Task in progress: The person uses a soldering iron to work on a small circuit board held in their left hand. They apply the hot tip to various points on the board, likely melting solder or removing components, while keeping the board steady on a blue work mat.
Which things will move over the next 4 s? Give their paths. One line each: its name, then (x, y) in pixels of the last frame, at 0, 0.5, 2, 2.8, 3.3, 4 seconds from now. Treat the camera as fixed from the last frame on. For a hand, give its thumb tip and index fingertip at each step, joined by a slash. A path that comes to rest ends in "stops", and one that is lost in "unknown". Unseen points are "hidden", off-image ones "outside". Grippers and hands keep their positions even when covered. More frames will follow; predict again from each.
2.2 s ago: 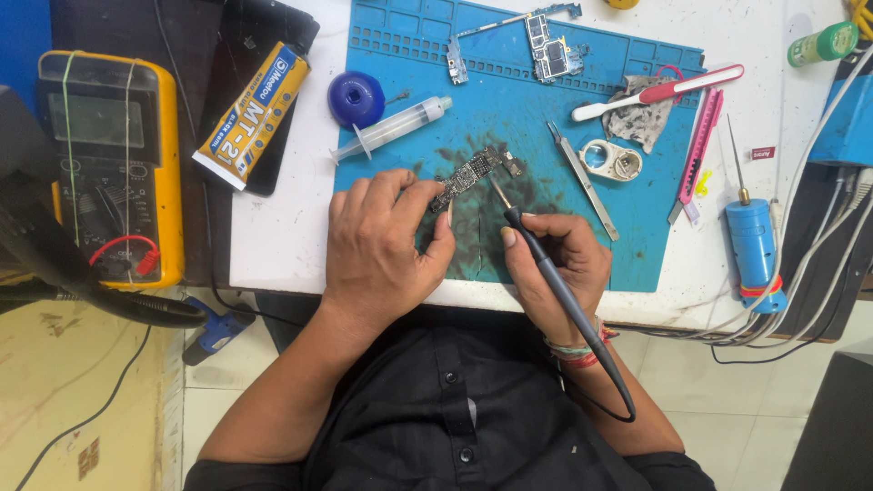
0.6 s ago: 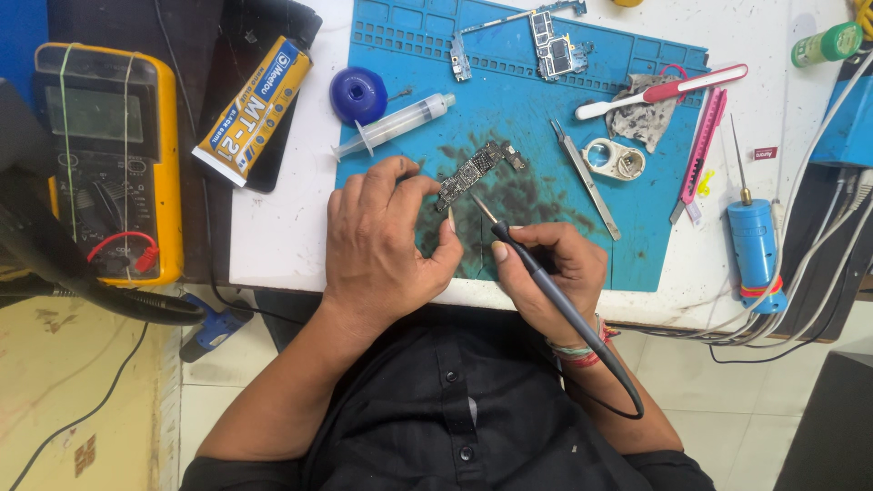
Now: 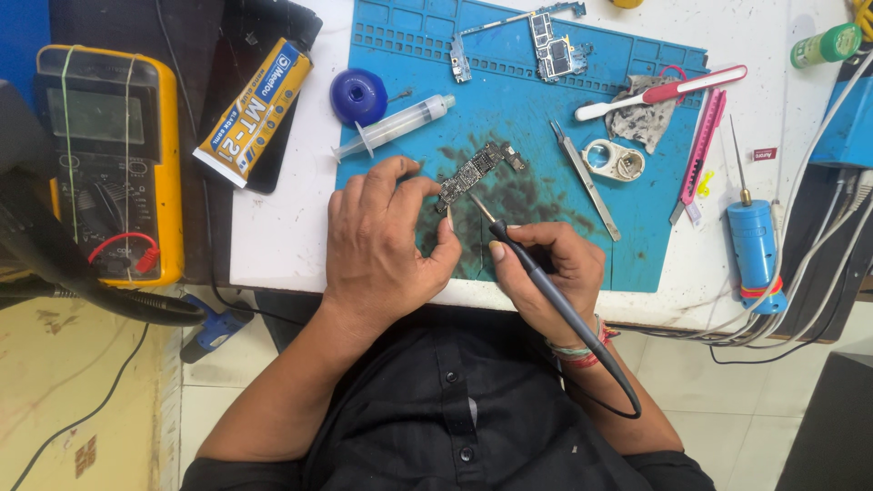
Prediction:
black soldering iron: (543, 281) (542, 281) (537, 281) (535, 279) (556, 282) (557, 297)
right hand: (497, 246)/(512, 234) (496, 245)/(512, 231) (488, 248)/(506, 230) (486, 249)/(504, 230) (518, 238)/(529, 231) (519, 257)/(521, 250)

